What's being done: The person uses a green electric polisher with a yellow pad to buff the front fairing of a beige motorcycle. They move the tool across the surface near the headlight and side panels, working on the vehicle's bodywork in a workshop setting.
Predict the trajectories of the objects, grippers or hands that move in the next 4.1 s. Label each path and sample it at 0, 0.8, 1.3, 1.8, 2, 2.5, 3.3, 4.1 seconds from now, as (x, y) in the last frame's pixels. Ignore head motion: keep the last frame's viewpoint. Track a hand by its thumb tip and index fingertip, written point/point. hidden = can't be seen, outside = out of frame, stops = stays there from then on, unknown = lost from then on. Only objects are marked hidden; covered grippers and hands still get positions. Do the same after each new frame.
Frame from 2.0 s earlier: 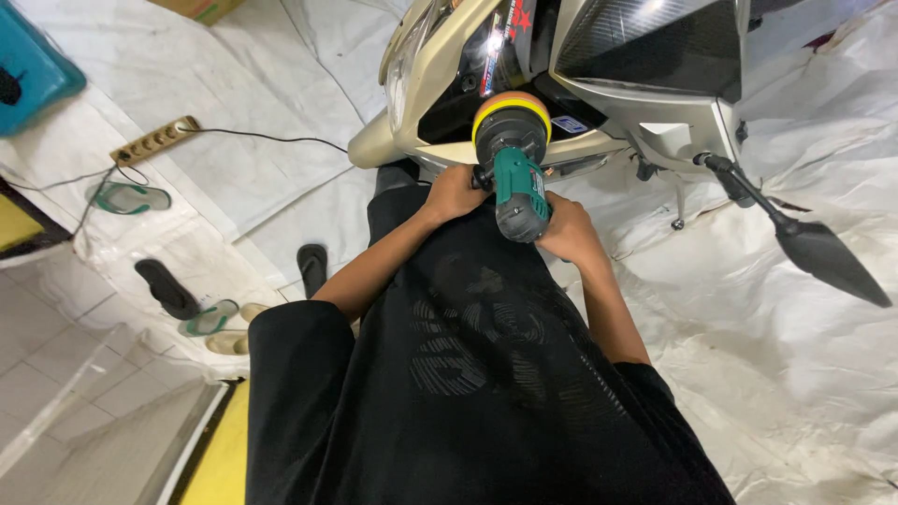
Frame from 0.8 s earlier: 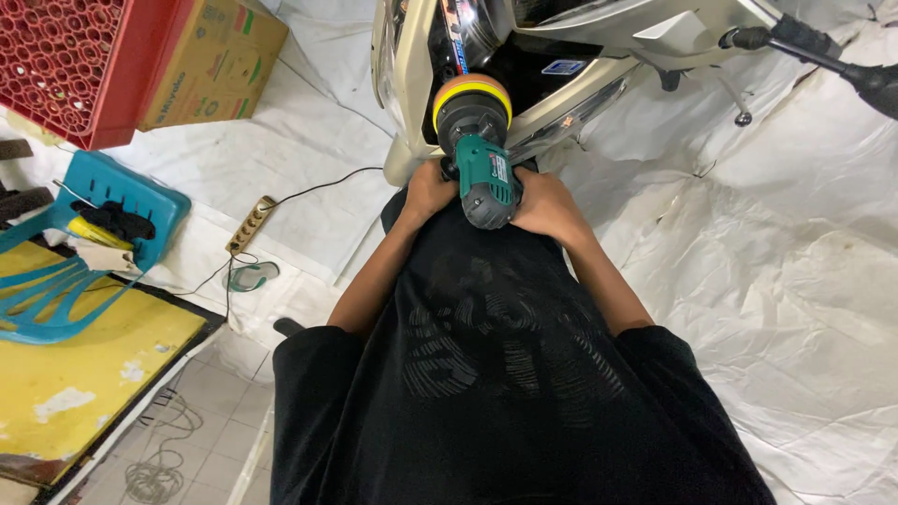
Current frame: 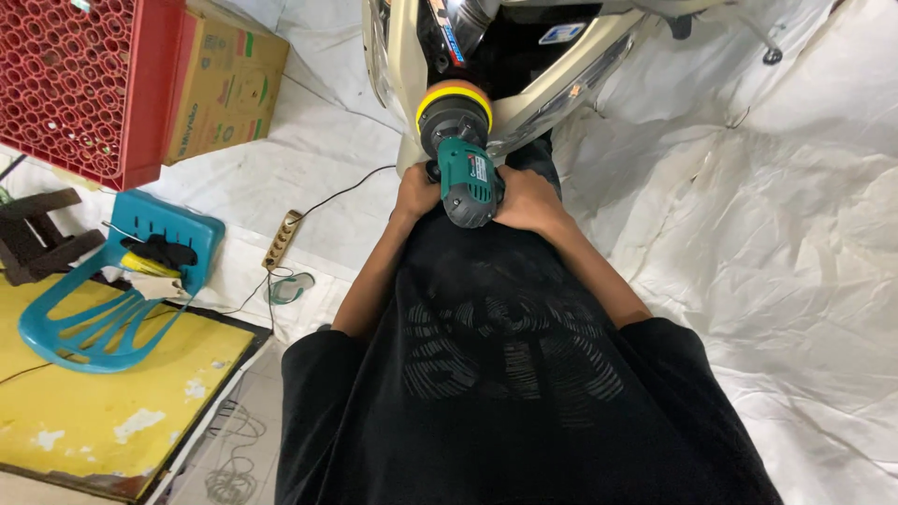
green electric polisher with yellow pad: (460, 151) (447, 178) (440, 202) (416, 177) (354, 171) (333, 163) (439, 184) (459, 144)
left hand: (448, 181)/(437, 188) (445, 201)/(435, 218) (424, 229)/(420, 238) (380, 194)/(376, 190) (330, 185)/(322, 181) (305, 155)/(291, 148) (395, 172)/(398, 153) (405, 139)/(419, 111)
right hand: (486, 209)/(498, 184) (483, 226)/(488, 188) (478, 256)/(475, 207) (444, 232)/(447, 192) (379, 227)/(390, 182) (344, 200)/(364, 168) (424, 224)/(434, 209) (436, 192)/(443, 192)

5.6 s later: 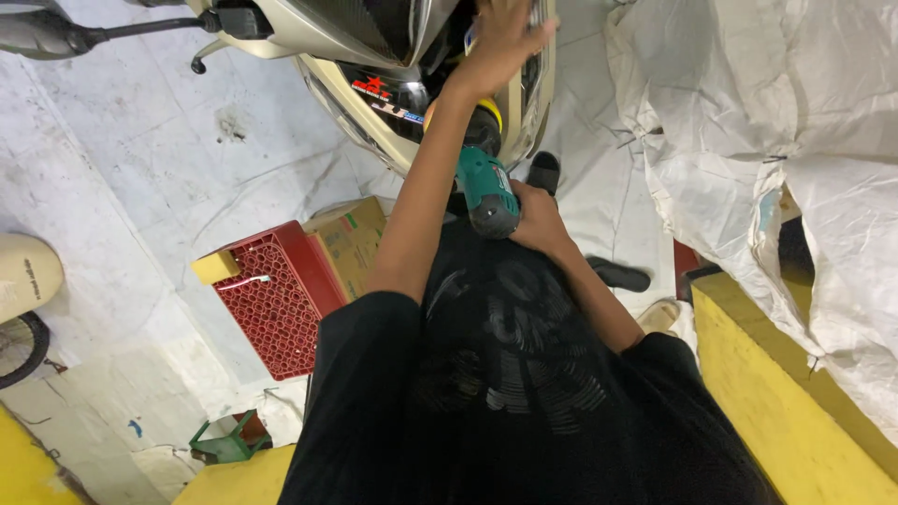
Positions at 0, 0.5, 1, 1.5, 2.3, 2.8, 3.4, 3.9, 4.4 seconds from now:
green electric polisher with yellow pad: (481, 166) (483, 175) (483, 182) (485, 145) (485, 107) (486, 136) (480, 150) (481, 149) (470, 151)
left hand: (552, 31)/outside (511, 77)/(495, 14) (481, 98)/(469, 37) (395, 165)/(397, 151) (463, 165)/(451, 164) (465, 178)/(454, 176) (455, 185)/(447, 184) (456, 188)/(447, 177) (441, 189)/(433, 181)
right hand: (495, 217)/(498, 190) (505, 224)/(507, 208) (507, 233)/(506, 203) (504, 196)/(521, 188) (508, 169)/(528, 161) (485, 200)/(502, 153) (489, 210)/(496, 137) (486, 216)/(499, 144) (480, 216)/(490, 150)

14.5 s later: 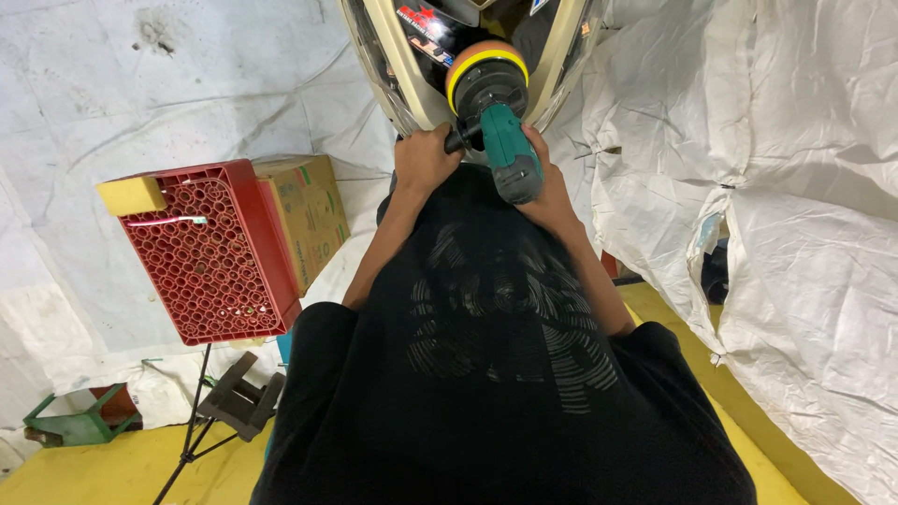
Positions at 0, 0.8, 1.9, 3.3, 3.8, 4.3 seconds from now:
green electric polisher with yellow pad: (498, 119) (494, 117) (484, 112) (474, 108) (471, 105) (467, 104)
left hand: (453, 153)/(447, 133) (447, 143)/(441, 139) (440, 137)/(429, 144) (431, 131)/(423, 134) (430, 125)/(422, 131) (428, 128)/(418, 126)
right hand: (502, 182)/(530, 122) (491, 178)/(523, 117) (480, 176)/(509, 110) (467, 169)/(496, 104) (461, 169)/(491, 104) (454, 165)/(485, 99)

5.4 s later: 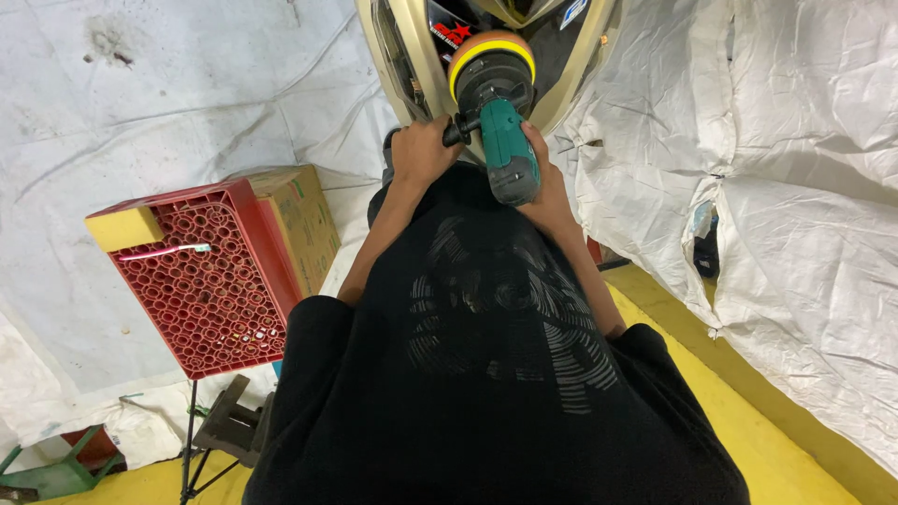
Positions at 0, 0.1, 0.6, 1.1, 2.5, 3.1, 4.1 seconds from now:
green electric polisher with yellow pad: (500, 115) (497, 115) (492, 113) (485, 109) (473, 101) (467, 97) (459, 92)
left hand: (450, 136)/(443, 136) (449, 137)/(441, 136) (445, 134)/(437, 135) (440, 133)/(434, 129) (429, 127)/(423, 121) (424, 130)/(418, 120) (418, 124)/(410, 122)
right hand: (497, 180)/(530, 114) (493, 181)/(526, 114) (488, 178)/(519, 111) (480, 177)/(511, 109) (472, 169)/(496, 98) (467, 166)/(489, 95) (458, 158)/(478, 85)

